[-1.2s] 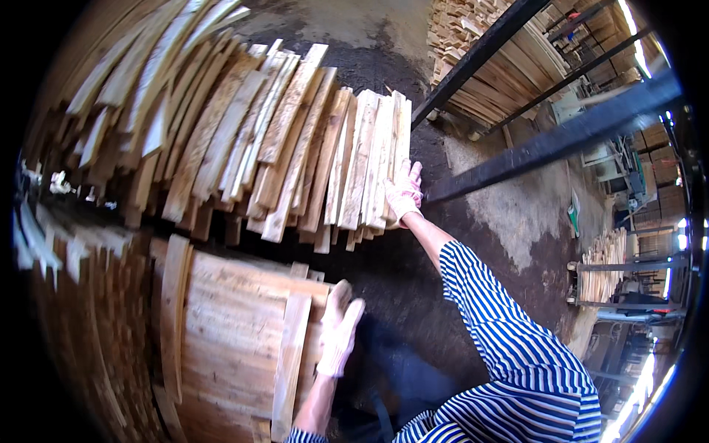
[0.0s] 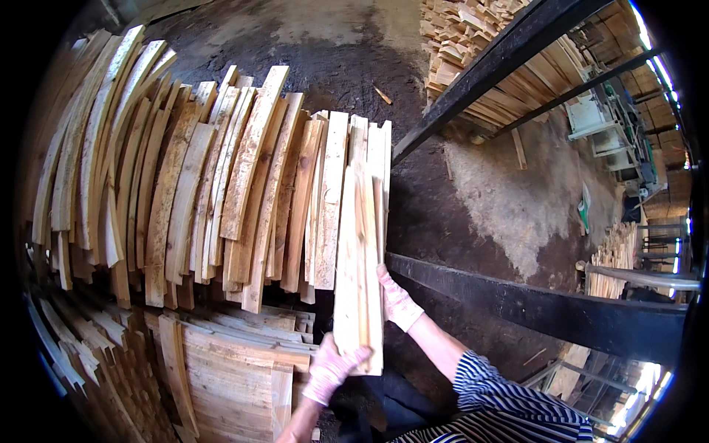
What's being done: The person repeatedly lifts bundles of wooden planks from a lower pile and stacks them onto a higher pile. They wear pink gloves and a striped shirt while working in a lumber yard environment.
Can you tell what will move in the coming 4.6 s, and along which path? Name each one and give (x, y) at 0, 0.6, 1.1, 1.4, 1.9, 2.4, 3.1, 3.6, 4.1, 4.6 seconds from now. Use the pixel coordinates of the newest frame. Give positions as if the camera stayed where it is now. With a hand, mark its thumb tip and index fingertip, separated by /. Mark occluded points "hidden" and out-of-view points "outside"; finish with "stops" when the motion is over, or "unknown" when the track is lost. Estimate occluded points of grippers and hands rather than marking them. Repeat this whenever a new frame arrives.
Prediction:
bundle of pale wooden planks: (359, 269) (227, 393) outside outside outside outside outside outside stops
bundle of mixed-length wooden planks: (264, 194) (264, 194) (264, 194) (264, 194) (264, 194) (264, 194) (264, 194) (264, 194) (257, 204) (277, 219)
left hand: (370, 347)/(346, 335) (231, 391)/(240, 371) outside/(235, 434) outside outside outside outside outside/(208, 436) (232, 268)/(234, 275) (293, 263)/(295, 254)
right hand: (378, 270)/(358, 275) (270, 415)/(259, 363) outside/(236, 442) outside outside outside outside (240, 389)/(236, 365) (256, 242)/(293, 224) (292, 246)/(301, 239)

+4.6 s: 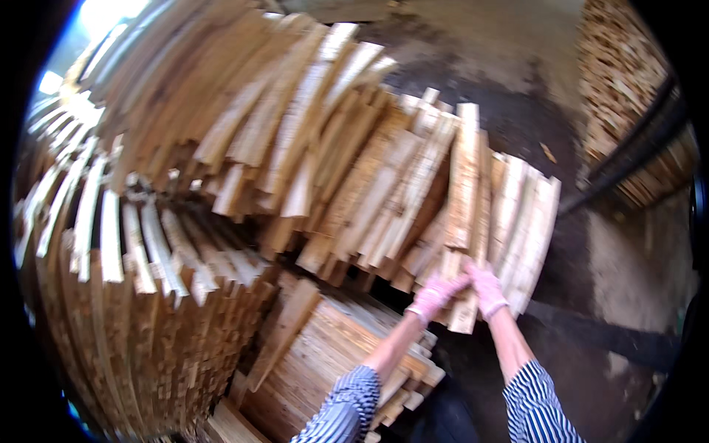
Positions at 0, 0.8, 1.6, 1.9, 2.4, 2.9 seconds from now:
bundle of mixed-length wooden planks: (466, 233) (400, 359) (228, 391) (218, 422) outside outside
left hand: (470, 275)/(468, 269) outside/(367, 414) (262, 430)/(250, 403) outside/(245, 421) outside/(281, 441) (253, 439)/(263, 435)
right hand: (470, 261)/(474, 259) (396, 404)/(398, 370) (292, 415)/(285, 381) outside/(271, 418) (341, 409)/(338, 386) outside/(268, 431)

